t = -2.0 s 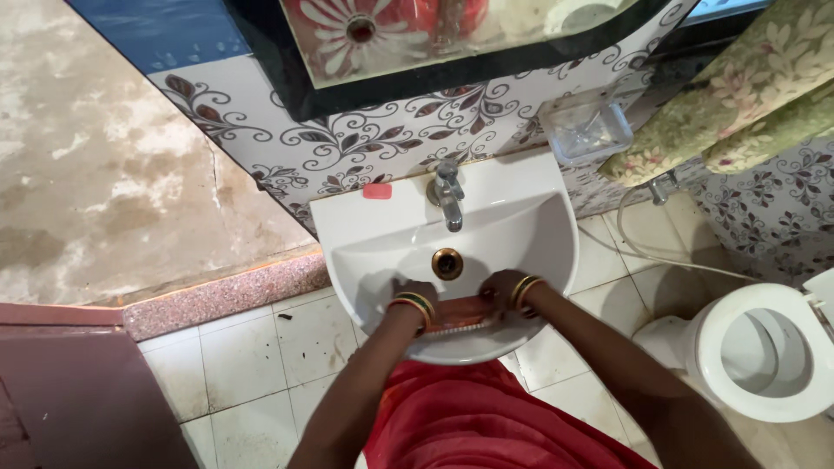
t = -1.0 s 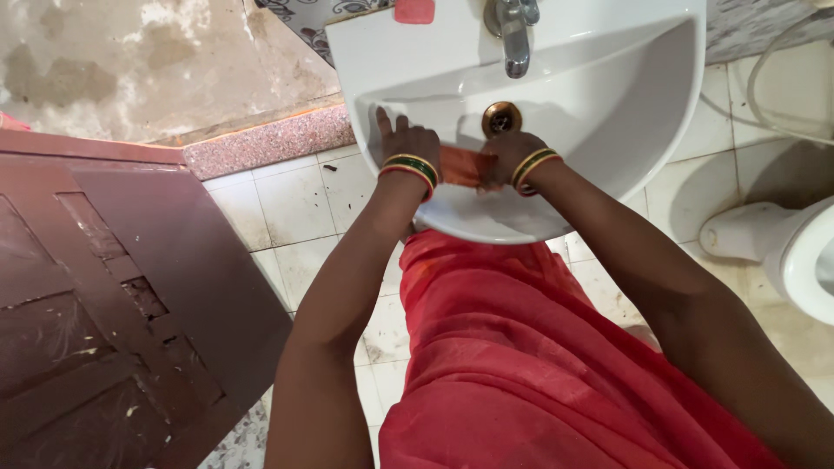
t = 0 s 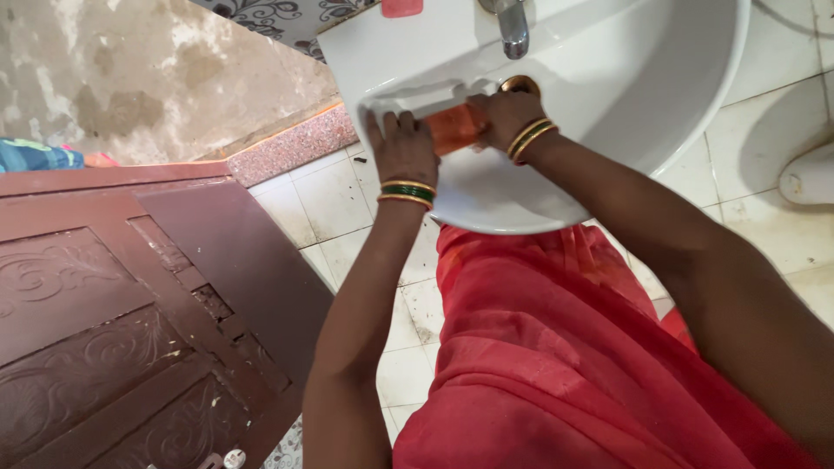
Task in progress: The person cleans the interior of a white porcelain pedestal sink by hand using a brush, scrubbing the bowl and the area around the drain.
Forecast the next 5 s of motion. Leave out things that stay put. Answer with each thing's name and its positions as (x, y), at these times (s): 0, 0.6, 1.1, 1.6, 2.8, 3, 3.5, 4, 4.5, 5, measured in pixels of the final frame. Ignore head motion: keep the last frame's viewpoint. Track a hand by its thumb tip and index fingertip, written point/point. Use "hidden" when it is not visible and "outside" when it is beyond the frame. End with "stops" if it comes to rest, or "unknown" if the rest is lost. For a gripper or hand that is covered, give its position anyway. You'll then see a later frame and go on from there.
orange scrub brush: (446, 132) (450, 137) (446, 145) (445, 144) (602, 138) (549, 166) (584, 165) (551, 184) (577, 117) (503, 171)
left hand: (427, 142)/(417, 129) (424, 142)/(416, 128) (422, 156)/(409, 138) (419, 154)/(409, 142) (578, 174)/(569, 151) (513, 199)/(506, 179) (544, 197)/(544, 174) (519, 211)/(512, 183) (554, 174)/(540, 122) (476, 183)/(468, 182)
right hand: (477, 150)/(475, 107) (480, 152)/(470, 107) (479, 159)/(466, 123) (484, 163)/(478, 132) (654, 127)/(644, 106) (601, 175)/(578, 137) (624, 176)/(630, 145) (594, 200)/(580, 163) (623, 107)/(612, 80) (543, 195)/(534, 156)

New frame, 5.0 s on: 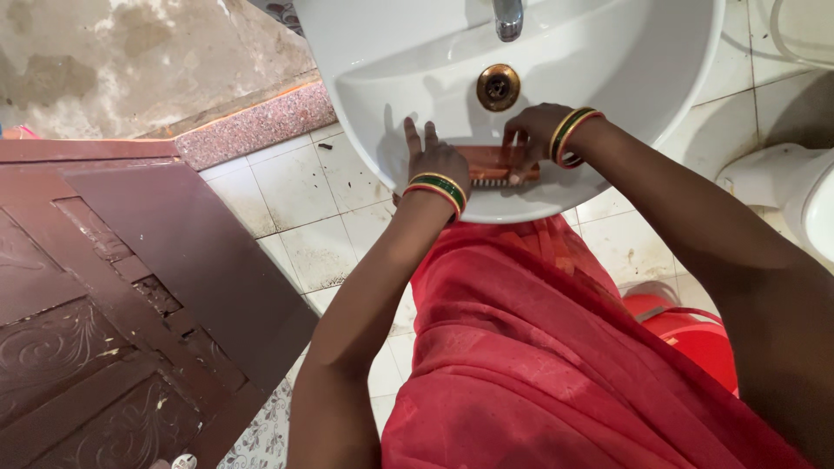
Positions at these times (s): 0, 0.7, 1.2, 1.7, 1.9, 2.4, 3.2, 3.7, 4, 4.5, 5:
orange scrub brush: (482, 164) (472, 155) (492, 180) (487, 182) (477, 174) (494, 189) (471, 166) (492, 185) (463, 161) (461, 156) (465, 154)
left hand: (455, 177)/(446, 175) (458, 162)/(444, 130) (460, 209)/(459, 201) (453, 217)/(449, 195) (455, 209)/(440, 165) (465, 212)/(454, 155) (449, 176)/(435, 156) (459, 198)/(452, 184) (435, 166)/(428, 146) (433, 152)/(427, 135) (440, 156)/(434, 131)
right hand: (521, 189)/(512, 150) (513, 188)/(505, 157) (538, 179)/(518, 157) (535, 184)/(514, 163) (528, 177)/(509, 154) (536, 191)/(515, 171) (493, 136)/(496, 144) (538, 184)/(517, 162) (516, 161)/(496, 138) (514, 158)/(505, 148) (509, 162)/(496, 135)

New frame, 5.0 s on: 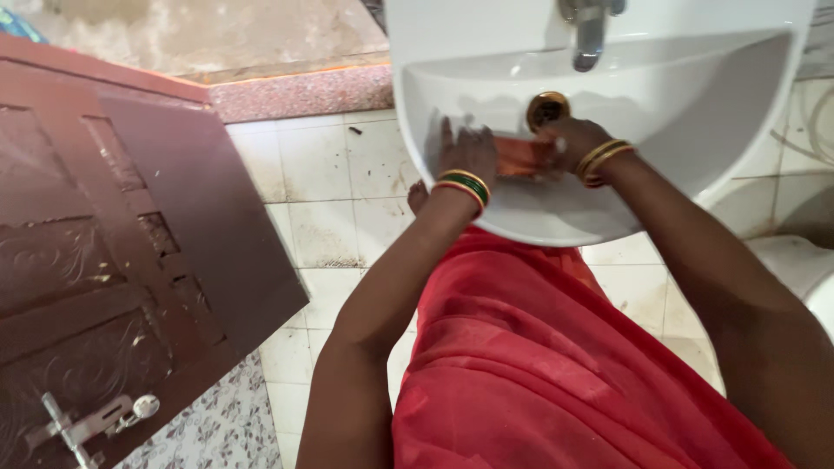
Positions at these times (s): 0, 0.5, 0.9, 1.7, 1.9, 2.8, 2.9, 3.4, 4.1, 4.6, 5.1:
orange scrub brush: (508, 155) (564, 178) (503, 148) (523, 178) (511, 159) (485, 146) (521, 170) (484, 143) (536, 158) (610, 190) (541, 196)
left hand: (487, 151)/(485, 125) (532, 188)/(527, 157) (492, 164)/(483, 123) (516, 202)/(505, 138) (508, 195)/(498, 128) (465, 160)/(470, 105) (493, 194)/(500, 143) (471, 166)/(475, 112) (523, 167)/(518, 121) (591, 222)/(577, 173) (551, 197)/(546, 176)
right hand: (548, 173)/(540, 145) (589, 192)/(588, 160) (541, 182)/(543, 147) (559, 193)/(551, 166) (541, 190)/(542, 154) (512, 169)/(515, 137) (558, 195)/(563, 183) (527, 179)/(520, 141) (564, 187)/(570, 157) (649, 201)/(639, 168) (574, 209)/(572, 186)

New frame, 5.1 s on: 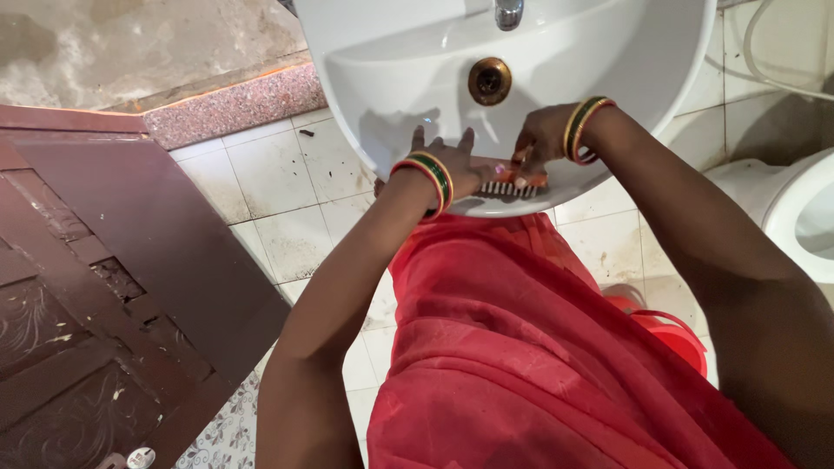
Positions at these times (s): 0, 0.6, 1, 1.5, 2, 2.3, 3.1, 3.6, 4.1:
orange scrub brush: (490, 175) (512, 133) (561, 119) (569, 127) (596, 58) (574, 128) (497, 169) (544, 127) (444, 128)
left hand: (496, 174)/(491, 153) (529, 186)/(511, 130) (583, 181)/(560, 123) (553, 182)/(553, 131) (584, 146)/(578, 88) (556, 182)/(554, 128) (493, 187)/(477, 162) (535, 157)/(519, 124) (438, 153)/(419, 127)
right hand: (524, 181)/(521, 158) (540, 151)/(544, 104) (600, 139)/(593, 94) (598, 147)/(615, 111) (636, 53)/(646, 34) (600, 147)/(618, 109) (533, 195)/(525, 156) (569, 154)/(570, 118) (472, 158)/(474, 119)

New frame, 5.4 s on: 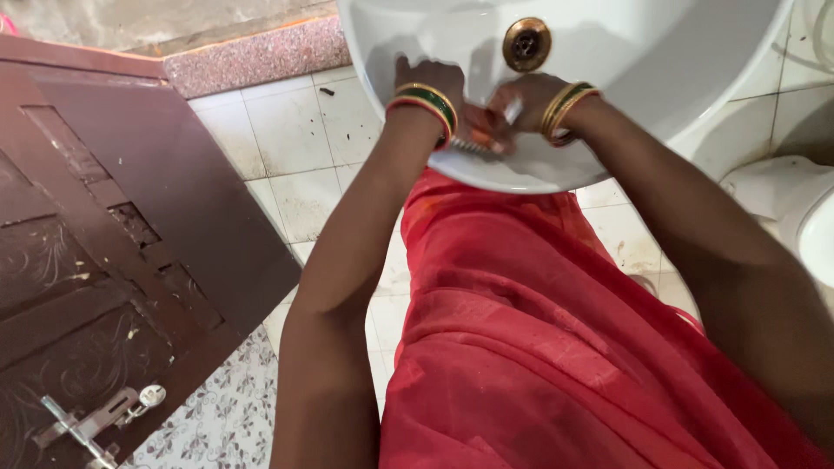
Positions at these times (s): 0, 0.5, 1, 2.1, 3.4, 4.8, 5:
orange scrub brush: (465, 124) (514, 143) (426, 75) (568, 120) (497, 102) (452, 114) (444, 65)
left hand: (458, 106)/(446, 84) (501, 155)/(486, 135) (425, 57)/(414, 45) (560, 137)/(553, 116) (495, 113)/(480, 91) (467, 132)/(440, 101) (447, 78)/(433, 54)
right hand: (497, 143)/(493, 107) (555, 164)/(539, 129) (455, 106)/(458, 58) (609, 136)/(591, 96) (526, 92)/(523, 74) (495, 149)/(479, 107) (472, 105)/(470, 44)

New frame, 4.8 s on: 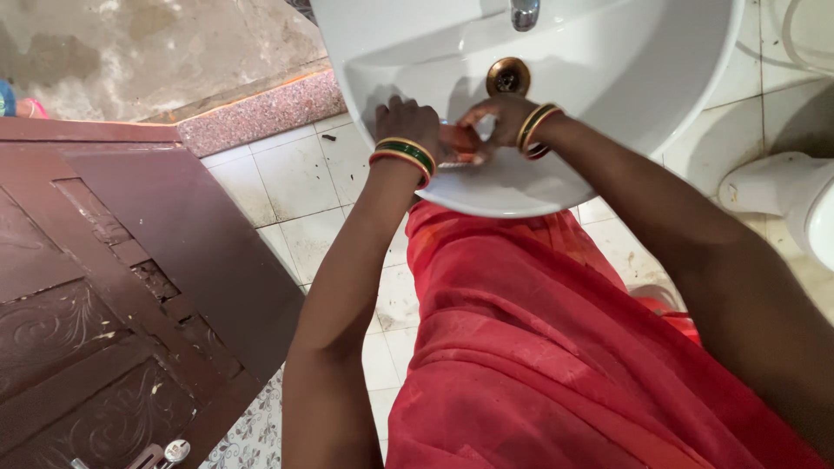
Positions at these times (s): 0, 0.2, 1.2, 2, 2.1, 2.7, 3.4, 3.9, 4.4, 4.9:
orange scrub brush: (439, 141) (427, 97) (459, 147) (460, 167) (485, 170) (432, 139) (465, 145) (557, 111) (449, 97) (485, 143)
left hand: (453, 157)/(426, 130) (430, 109)/(416, 88) (469, 167)/(442, 139) (456, 181)/(445, 158) (474, 184)/(467, 164) (428, 155)/(431, 137) (458, 164)/(458, 139) (532, 151)/(531, 103) (440, 125)/(443, 79) (473, 149)/(468, 133)
right hand: (483, 170)/(465, 132) (457, 131)/(451, 76) (504, 164)/(473, 129) (506, 187)/(479, 152) (526, 189)/(503, 157) (472, 171)/(460, 130) (501, 168)/(496, 130) (583, 135)/(581, 85) (475, 139)/(484, 94) (519, 151)/(509, 119)

